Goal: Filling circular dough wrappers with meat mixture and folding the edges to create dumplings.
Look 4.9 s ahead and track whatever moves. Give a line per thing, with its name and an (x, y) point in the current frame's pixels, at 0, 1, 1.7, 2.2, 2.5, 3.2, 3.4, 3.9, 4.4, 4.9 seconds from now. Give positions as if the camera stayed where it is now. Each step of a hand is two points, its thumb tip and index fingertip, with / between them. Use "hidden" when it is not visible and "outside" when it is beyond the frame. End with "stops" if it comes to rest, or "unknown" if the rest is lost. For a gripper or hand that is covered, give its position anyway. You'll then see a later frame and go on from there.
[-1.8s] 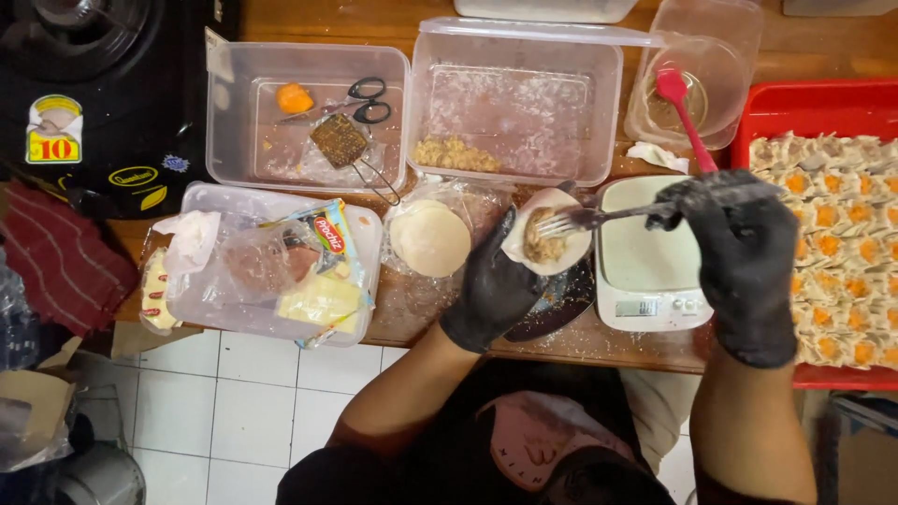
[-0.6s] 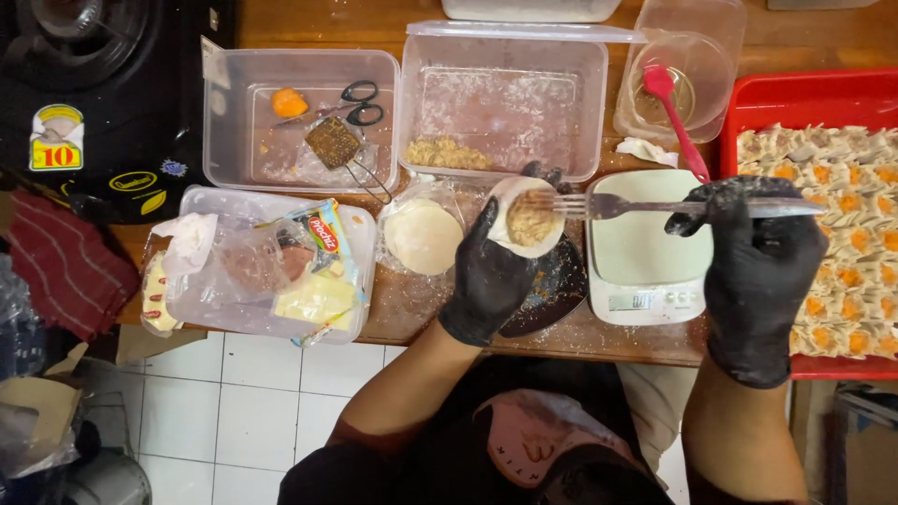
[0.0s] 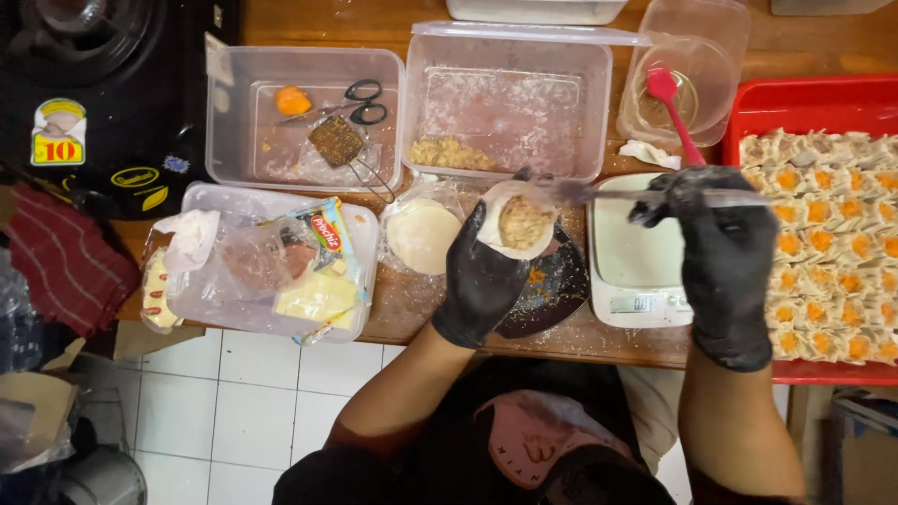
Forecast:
metal fork: (648, 195) (599, 213) (610, 194) (492, 137) (490, 115) (485, 113) (495, 108) (476, 84) (482, 74) (416, 90)
round dumpling wrapper with meat filling: (518, 220) (560, 273) (537, 247) (454, 251) (448, 241) (448, 233) (438, 233) (442, 238) (443, 238) (438, 244)
left hand: (484, 216)/(516, 196) (558, 281)/(539, 228) (483, 208)/(541, 210) (410, 222)/(454, 215) (405, 237)/(436, 210) (400, 228)/(438, 202) (429, 247)/(420, 208) (396, 230)/(436, 204) (397, 232)/(436, 206) (414, 242)/(421, 211)
right hand: (675, 185)/(676, 187) (617, 205)/(604, 196) (639, 164)/(628, 173) (488, 137)/(492, 142) (492, 102)/(486, 112) (496, 99)/(485, 112) (517, 90)/(507, 113) (497, 71)/(487, 84) (500, 56)/(492, 68) (408, 93)/(418, 87)

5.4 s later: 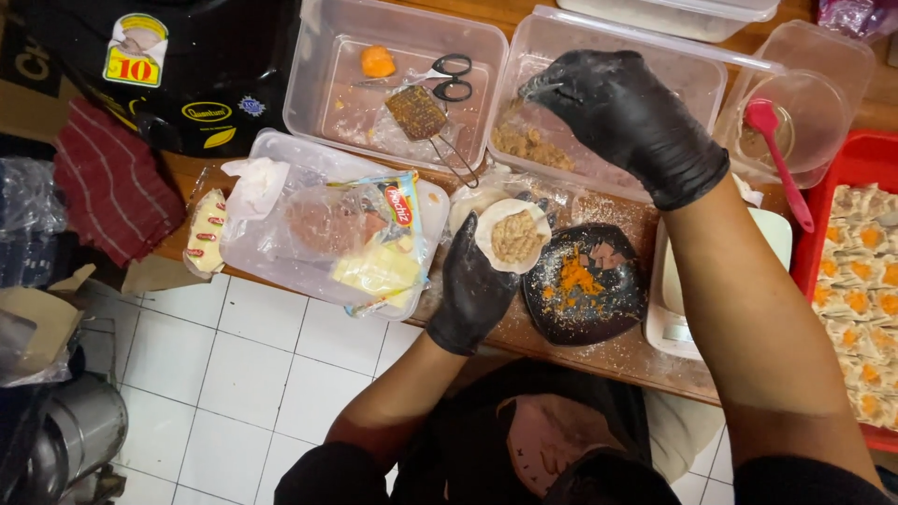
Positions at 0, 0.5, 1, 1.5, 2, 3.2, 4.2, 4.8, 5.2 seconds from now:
metal fork: (536, 88) (539, 102) (594, 65) (584, 86) (620, 89) (648, 194) (578, 167) (584, 157) (584, 157)
round dumpling wrapper with meat filling: (514, 236) (515, 237) (518, 239) (520, 241) (520, 243) (541, 235) (534, 233) (572, 259) (662, 290)
left hand: (527, 245)/(508, 204) (526, 246)/(504, 205) (477, 223)/(514, 206) (483, 232)/(504, 208) (480, 225)/(518, 207) (505, 211)/(547, 199) (494, 215)/(522, 211) (548, 229)/(579, 231) (657, 246)/(689, 257)
right hand: (532, 97)/(529, 99) (532, 111)/(521, 110) (619, 45)/(611, 63) (613, 71)/(607, 79) (660, 83)/(646, 84) (697, 169)/(690, 189) (610, 176)/(614, 172) (665, 221)/(671, 214) (734, 282)/(743, 268)

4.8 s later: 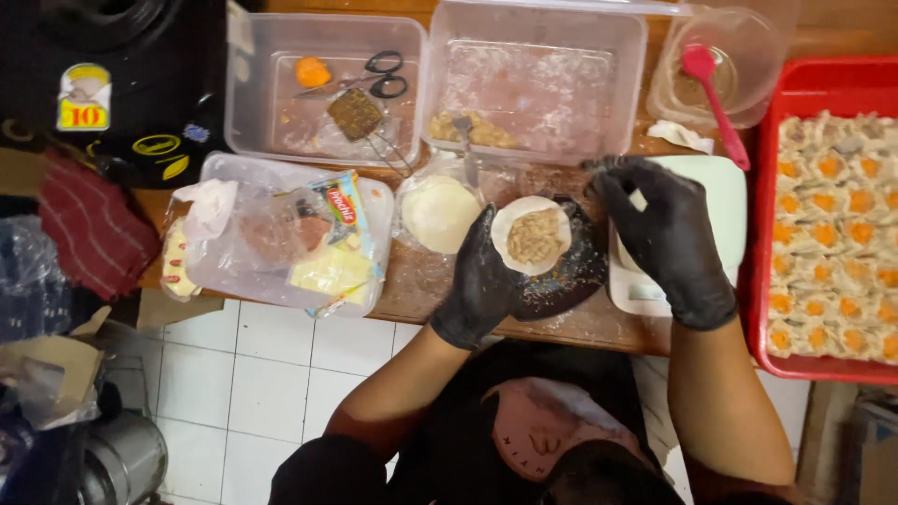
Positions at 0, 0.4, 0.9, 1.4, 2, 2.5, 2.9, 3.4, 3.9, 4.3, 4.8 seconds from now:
metal fork: (469, 154) (469, 154) (469, 154) (469, 154) (469, 154) (469, 154) (469, 154) (469, 154) (469, 154) (537, 117) (556, 97)
round dumpling wrapper with meat filling: (532, 236) (619, 253) (674, 219) (674, 219) (674, 219) (674, 219) (669, 230) (591, 240) (488, 239) (491, 231) (499, 229)
left hand: (491, 208)/(525, 206) (592, 208)/(630, 215) (588, 234)/(603, 205) (565, 231)/(584, 215) (594, 204)/(586, 203) (559, 212)/(553, 207) (543, 223)/(540, 215) (540, 200)/(580, 191) (445, 207)/(482, 197) (448, 198)/(483, 190) (469, 207)/(487, 190)
right hand: (585, 181)/(589, 174) (669, 233)/(677, 217) (807, 257)/(791, 252) (770, 236)/(758, 224) (749, 213)/(743, 205) (718, 193)/(709, 173) (693, 210)/(699, 213) (650, 196)/(647, 192) (543, 117)/(549, 123) (527, 122)/(541, 120) (564, 95)/(547, 100)

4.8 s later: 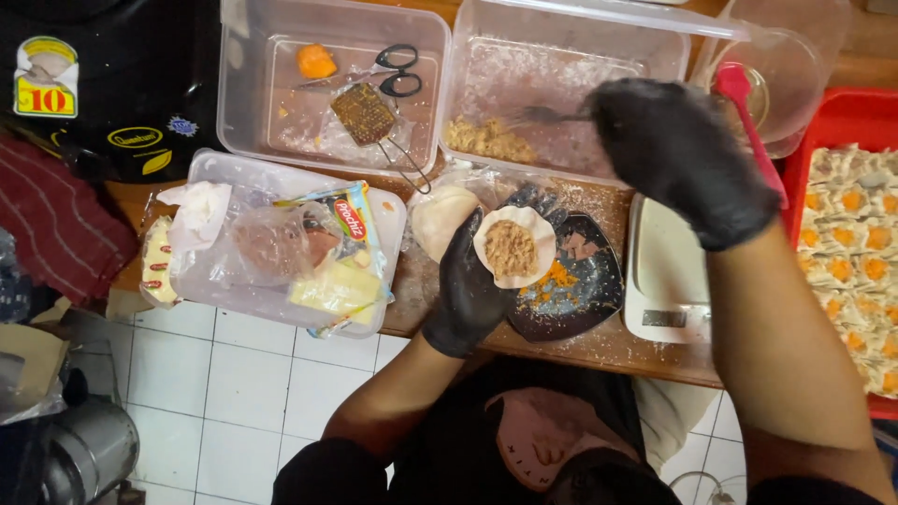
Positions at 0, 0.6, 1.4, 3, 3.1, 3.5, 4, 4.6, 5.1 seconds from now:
metal fork: (596, 118) (685, 161) (726, 261) (560, 123) (559, 123) (553, 141) (469, 155) (542, 145) (542, 145)
round dumpling wrapper with meat filling: (515, 247) (528, 239) (581, 249) (517, 245) (511, 248) (520, 248) (562, 288) (630, 250) (734, 249)
left hand: (490, 227)/(508, 207) (489, 221)/(511, 203) (556, 219)/(605, 197) (494, 230)/(505, 205) (521, 250)/(487, 210) (484, 220)/(514, 200) (546, 224)/(589, 217) (608, 210)/(640, 208) (630, 237)/(666, 220)
right hand: (608, 118)/(586, 120) (693, 173)/(687, 165) (754, 270)/(727, 259) (579, 121)/(562, 125) (584, 109)/(565, 132) (553, 129)/(554, 136) (494, 210)/(469, 180) (692, 263)/(709, 254) (824, 283)/(824, 273)

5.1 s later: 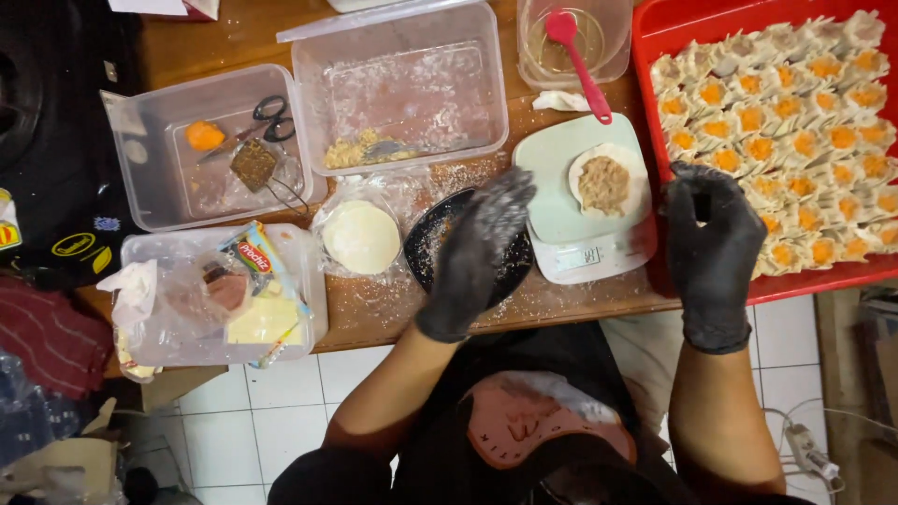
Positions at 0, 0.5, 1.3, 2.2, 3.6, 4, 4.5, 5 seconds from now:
round dumpling wrapper with meat filling: (608, 181) (608, 181) (608, 181) (604, 244) (534, 251) (549, 261) (558, 246) (556, 245)
left hand: (475, 201)/(515, 175) (483, 210)/(521, 193) (592, 201)/(575, 191) (570, 248)/(583, 227) (479, 202)/(537, 196) (509, 205)/(560, 207) (517, 204)/(560, 209) (529, 191)/(552, 199)
right hand: (681, 186)/(680, 176) (706, 196)/(704, 200) (691, 219)/(696, 223) (590, 266)/(630, 237) (559, 249)/(571, 245) (576, 248)/(589, 249) (592, 242)/(603, 236) (576, 239)/(586, 236)

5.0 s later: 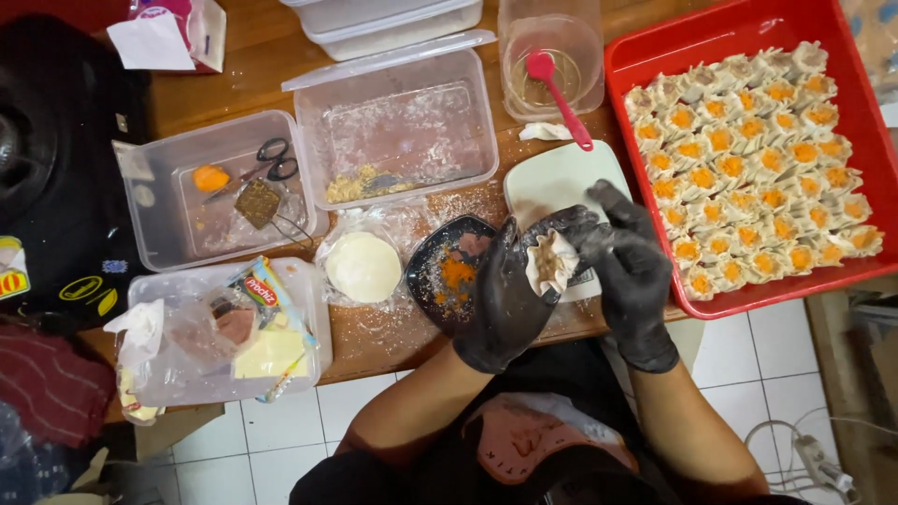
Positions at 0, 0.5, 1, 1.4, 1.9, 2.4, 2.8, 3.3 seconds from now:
round dumpling wrapper with meat filling: (551, 262) (548, 268) (585, 263) (574, 270) (565, 268) (553, 274) (603, 282) (576, 277)
left hand: (522, 213)/(545, 219) (523, 227)/(545, 226) (563, 227)/(587, 234) (592, 286)/(579, 257) (560, 249)/(573, 246) (524, 227)/(552, 230) (561, 239)/(596, 236) (571, 301)/(571, 290)
right hand: (569, 255)/(579, 252) (561, 255)/(577, 249) (601, 261)/(614, 258) (591, 257)/(598, 252) (575, 264)/(582, 259) (564, 262)/(571, 254) (585, 301)/(610, 264) (526, 297)/(551, 245)

